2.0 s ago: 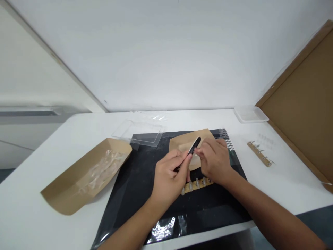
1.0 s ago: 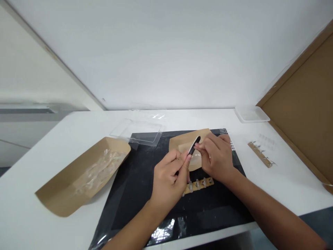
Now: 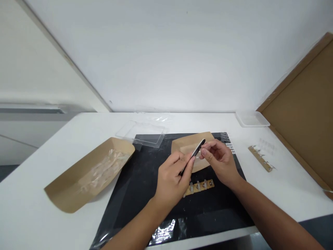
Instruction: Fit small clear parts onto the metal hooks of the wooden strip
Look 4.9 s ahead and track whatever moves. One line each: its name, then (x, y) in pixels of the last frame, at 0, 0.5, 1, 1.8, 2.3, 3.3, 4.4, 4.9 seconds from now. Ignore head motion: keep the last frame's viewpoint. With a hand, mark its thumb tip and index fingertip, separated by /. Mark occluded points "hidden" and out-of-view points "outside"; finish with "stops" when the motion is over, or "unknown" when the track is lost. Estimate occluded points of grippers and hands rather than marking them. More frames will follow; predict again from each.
black nail file: (194, 154) (193, 153) (195, 155) (191, 151) (192, 151) (195, 155) (158, 160) (147, 173)
small clear nail tip: (201, 149) (199, 152) (199, 156) (198, 161) (197, 158) (197, 156) (205, 156) (202, 164)
left hand: (193, 159)/(200, 156) (192, 158)/(199, 155) (194, 160)/(200, 155) (197, 160)/(196, 152) (196, 159)/(197, 151) (193, 163)/(200, 158) (162, 165)/(164, 153) (161, 178)/(162, 168)
right hand: (202, 151)/(203, 149) (202, 156)/(204, 158) (201, 154)/(201, 156) (198, 165)/(199, 161) (202, 159)/(200, 160) (201, 153)/(201, 161) (207, 155)/(208, 156) (203, 163)/(204, 162)

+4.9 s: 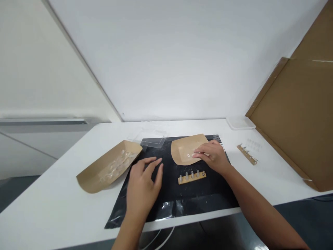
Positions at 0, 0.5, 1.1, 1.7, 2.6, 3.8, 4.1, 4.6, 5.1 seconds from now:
black nail file: (151, 165) (143, 177) stops
wooden strip with metal hooks: (192, 178) (192, 178) (192, 178) (192, 178) (195, 177) (192, 177) (196, 176) (199, 175) (199, 177)
small clear nail tip: (193, 155) (194, 169) (203, 163) (201, 162) (195, 158) (200, 162) (203, 167) (203, 168) (201, 172)
left hand: (162, 165)/(163, 160) (194, 170)/(195, 173) (206, 159)/(202, 163) (203, 161)/(200, 168) (193, 159)/(198, 159) (197, 165)/(200, 163) (200, 170)/(202, 173) (204, 178)/(200, 170) (200, 178)/(198, 174)
right hand: (193, 154)/(195, 154) (198, 168)/(194, 168) (204, 166)/(205, 167) (200, 170)/(200, 163) (203, 177)/(202, 169) (202, 178)/(201, 170) (202, 177)/(201, 169) (206, 179)/(202, 164) (205, 180)/(203, 173)

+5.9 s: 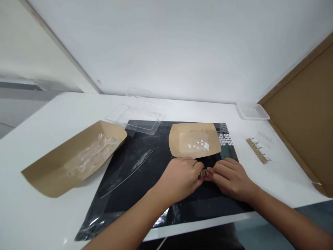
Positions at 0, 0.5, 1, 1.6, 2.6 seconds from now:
right hand: (209, 173)/(217, 182) (208, 174)/(216, 180) (209, 175)/(205, 174) (208, 182)/(208, 168) (209, 184)/(210, 170)

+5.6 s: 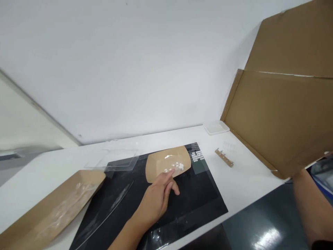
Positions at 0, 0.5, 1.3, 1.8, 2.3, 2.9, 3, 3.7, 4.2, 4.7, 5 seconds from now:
wooden strip with metal hooks: (224, 158) (224, 158) (224, 158) (224, 158) (224, 158) (224, 159) (224, 160) (197, 197) (175, 202) (175, 204) (176, 200)
left hand: (171, 182)/(179, 169) (171, 187)/(171, 165) (182, 200)/(180, 199) (174, 186)/(179, 181) (170, 182)/(172, 180) (162, 179)/(170, 163) (164, 179)/(169, 162) (168, 177)/(167, 180) (156, 170)/(162, 165) (145, 172)/(148, 154) (154, 170)/(159, 163)

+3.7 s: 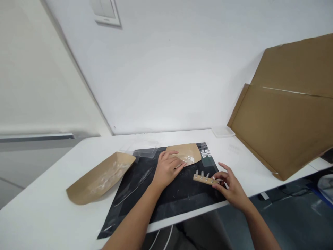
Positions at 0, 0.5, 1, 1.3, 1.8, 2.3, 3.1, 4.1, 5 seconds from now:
wooden strip with metal hooks: (206, 181) (187, 183) stops
left hand: (184, 162)/(182, 164) (175, 156)/(180, 153) (166, 156)/(171, 142) (174, 156)/(177, 151) (173, 156)/(174, 146) (178, 156)/(178, 156) (174, 156)/(179, 153) (185, 156)/(189, 151) (181, 160)/(190, 154)
right hand: (215, 182)/(219, 163) (196, 186)/(194, 168) (199, 185)/(195, 172) (198, 185)/(196, 174) (198, 184)/(195, 178) (197, 185)/(196, 177) (208, 168)/(207, 173) (200, 149)/(184, 155) (188, 161)/(180, 162)

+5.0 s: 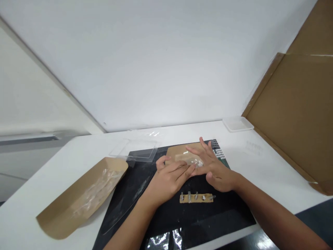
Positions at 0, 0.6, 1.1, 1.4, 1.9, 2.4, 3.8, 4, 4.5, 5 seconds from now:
left hand: (186, 172)/(199, 165) (193, 171)/(199, 166) (188, 171)/(196, 166) (195, 173)/(198, 167) (190, 174)/(196, 166) (180, 162)/(182, 164) (178, 166)/(190, 159) (179, 167)/(189, 151) (202, 189)/(205, 167) (202, 181)/(202, 157)
right hand: (198, 178)/(186, 176) (201, 181)/(185, 176) (204, 182)/(187, 174) (195, 188)/(183, 183) (200, 185)/(184, 175) (201, 159)/(201, 159) (201, 162)/(195, 163) (199, 164)/(200, 166) (204, 161)/(200, 142) (215, 171)/(188, 155)

